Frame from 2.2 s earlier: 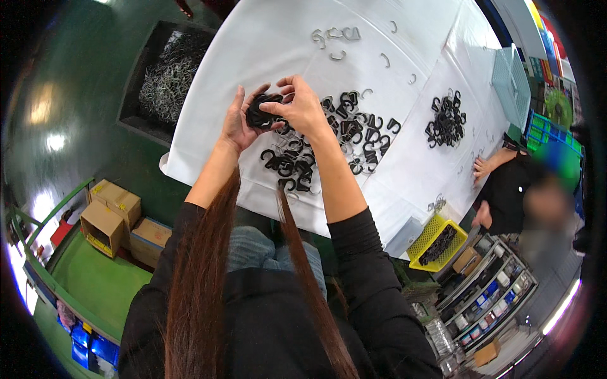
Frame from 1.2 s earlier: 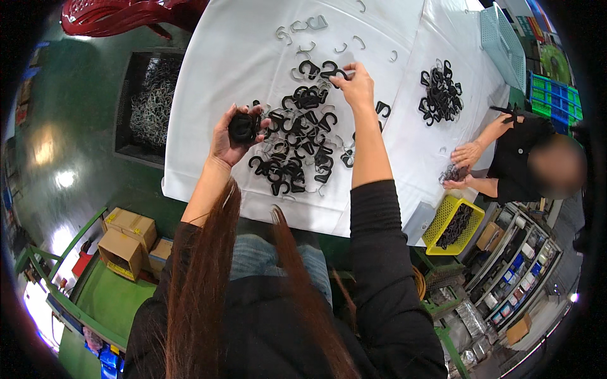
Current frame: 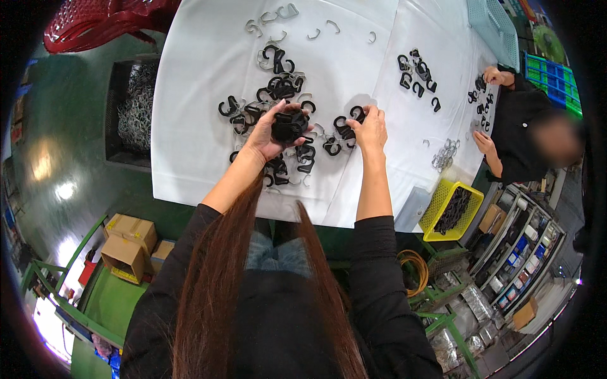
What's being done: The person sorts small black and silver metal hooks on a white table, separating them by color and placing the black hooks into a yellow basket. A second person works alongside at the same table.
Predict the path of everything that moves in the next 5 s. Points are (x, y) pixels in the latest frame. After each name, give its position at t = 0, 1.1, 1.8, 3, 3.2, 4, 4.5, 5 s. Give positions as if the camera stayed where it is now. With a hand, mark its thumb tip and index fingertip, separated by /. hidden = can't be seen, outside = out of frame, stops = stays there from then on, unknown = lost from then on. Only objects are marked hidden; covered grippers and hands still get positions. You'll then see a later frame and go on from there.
bunch of black hooks: (289, 126) (266, 139) (264, 143) (437, 220) (443, 221) hidden hidden hidden
left hand: (281, 99)/(299, 104) (259, 114)/(271, 119) (257, 118)/(269, 124) (447, 209)/(445, 212) (456, 214)/(450, 208) (374, 189)/(371, 187) (329, 178)/(325, 173) (324, 146)/(316, 132)
right hand: (347, 118)/(362, 111) (354, 128)/(358, 116) (353, 137)/(361, 128) (445, 220)/(443, 222) (449, 214)/(453, 215) (453, 190)/(454, 188) (457, 184)/(457, 182) (336, 128)/(342, 117)

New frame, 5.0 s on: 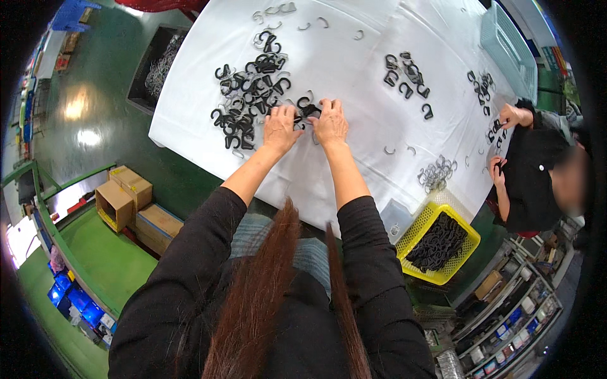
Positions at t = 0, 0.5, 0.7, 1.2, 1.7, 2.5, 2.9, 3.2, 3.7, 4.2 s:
bunch of black hooks: hidden (252, 97) (243, 93) (238, 78) (223, 63) (245, 78) (239, 81) (238, 80) (243, 84) (243, 92)
left hand: (300, 130)/(294, 113) (260, 86)/(263, 93) (250, 78)/(253, 87) (238, 59)/(250, 62) (221, 45)/(239, 49) (240, 56)/(258, 63) (237, 62)/(249, 67) (233, 57)/(253, 62) (235, 61)/(259, 66) (240, 70)/(257, 75)
right hand: (315, 115)/(323, 105) (321, 96)/(327, 93) (294, 82)/(299, 81) (273, 58)/(286, 52) (276, 47)/(285, 44) (278, 67)/(286, 62) (280, 70)/(287, 60) (280, 64)/(291, 60) (291, 69)/(301, 67) (274, 89)/(289, 85)

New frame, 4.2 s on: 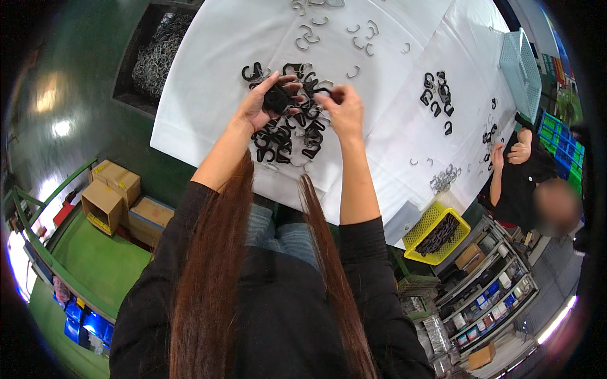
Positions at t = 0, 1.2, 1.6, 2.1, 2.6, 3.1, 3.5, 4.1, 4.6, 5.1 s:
bunch of black hooks: (278, 99) (286, 135) (345, 166) hidden hidden hidden hidden hidden hidden hidden
bunch of black hooks: hidden hidden hidden hidden hidden hidden (278, 108) (258, 92) (243, 80) (242, 114)
left hand: (275, 72)/(294, 78) (294, 110)/(297, 123) (360, 149)/(360, 158) (440, 212)/(439, 197) (285, 89)/(277, 75) (304, 73)/(299, 69) (280, 84)/(289, 97) (254, 76)/(239, 74) (256, 82)/(251, 81) (234, 95)/(253, 93)
right hand: (314, 97)/(328, 92) (345, 124)/(355, 122) (395, 165)/(391, 166) (452, 229)/(463, 235) (305, 131)/(323, 118) (350, 123)/(355, 117) (306, 105)/(314, 93) (336, 108)/(340, 107) (343, 110)/(346, 107) (279, 94)/(286, 86)

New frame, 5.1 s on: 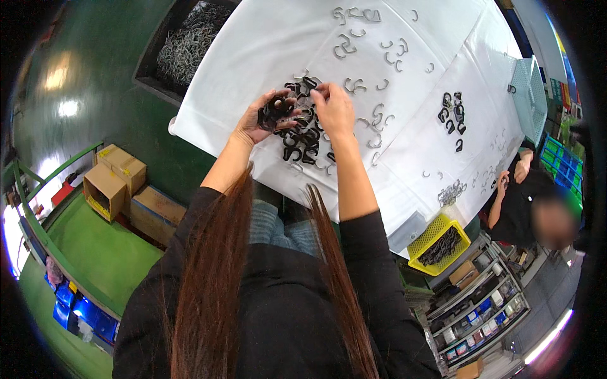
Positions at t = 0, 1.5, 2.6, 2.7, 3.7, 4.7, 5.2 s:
bunch of black hooks: (274, 111) (264, 122) (267, 136) (267, 135) (279, 144) (271, 149) (288, 156)
few black hooks: hidden hidden hidden hidden hidden (328, 129) (347, 148)
left hand: (269, 91)/(287, 92) (250, 100)/(271, 98) (253, 115)/(272, 111) (253, 115)/(272, 112) (261, 123)/(284, 119) (253, 129)/(275, 126) (277, 132)/(298, 132)
right hand: (312, 96)/(319, 90) (341, 98)/(352, 91) (340, 105)/(349, 100) (352, 105)/(361, 101) (307, 137)/(314, 120) (321, 136)/(333, 131) (339, 154)/(350, 147)

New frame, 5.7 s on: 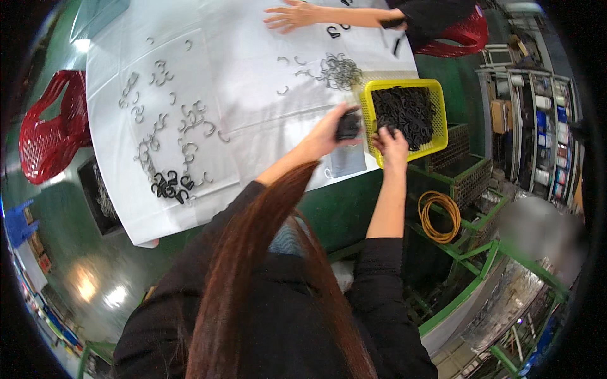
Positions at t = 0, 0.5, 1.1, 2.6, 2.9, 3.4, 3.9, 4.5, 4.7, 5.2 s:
small bunch of black hooks: hidden hidden (156, 184) (172, 202) (180, 180) (175, 208) (194, 188) (175, 205) (167, 202) (166, 195)
small bunch of black hooks: hidden hidden (184, 143) (179, 156) (179, 158) (199, 172) (216, 159) (232, 179) (208, 188) (197, 191)
left hand: (344, 100)/(359, 108) (215, 151)/(211, 144) (161, 182)/(153, 181) (168, 190)/(171, 192) (182, 178)/(177, 181) (170, 204)/(172, 198) (190, 193)/(185, 190) (169, 195)/(175, 193) (162, 196)/(166, 192) (168, 199)/(159, 202)
right hand: (380, 128)/(382, 126) (271, 125)/(269, 106) (181, 151)/(180, 138) (171, 154)/(181, 141) (166, 161)/(172, 155) (201, 180)/(204, 170) (217, 169)/(223, 161) (222, 175)/(221, 173) (196, 194)/(201, 187) (201, 188)/(200, 185)

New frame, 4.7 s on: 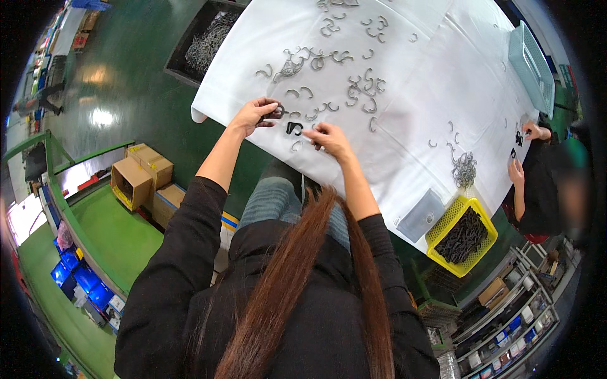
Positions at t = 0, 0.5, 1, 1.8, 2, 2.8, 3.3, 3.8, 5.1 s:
small bunch of black hooks: (273, 112) (268, 103) (331, 127) hidden hidden hidden hidden hidden hidden
small bunch of black hooks: (318, 140) (298, 130) (430, 201) hidden hidden hidden hidden hidden hidden
pile of silver hooks: (464, 170) (464, 170) (464, 170) (467, 164) (459, 164) (342, 73) (342, 73) (337, 71) (326, 75)
gray plastic hook: (350, 2) (350, 2) (350, 2) (350, 2) (350, 2) (350, 2) (350, 2) (350, 2) (338, 6)
left hand: (275, 103)/(280, 103) (267, 107)/(255, 100) (335, 126)/(326, 122) (382, 137)/(393, 124) (303, 93)/(306, 81) (282, 100)/(286, 90) (303, 10)/outside (326, 41)/(337, 28) (330, 1)/(331, 0)
right hand: (306, 134)/(311, 133) (304, 132)/(305, 128) (424, 199)/(425, 203) (468, 161)/(477, 166) (470, 162)/(475, 165) (396, 174)/(414, 177) (429, 55)/(443, 54) (340, 52)/(343, 35) (463, 70)/(476, 67)

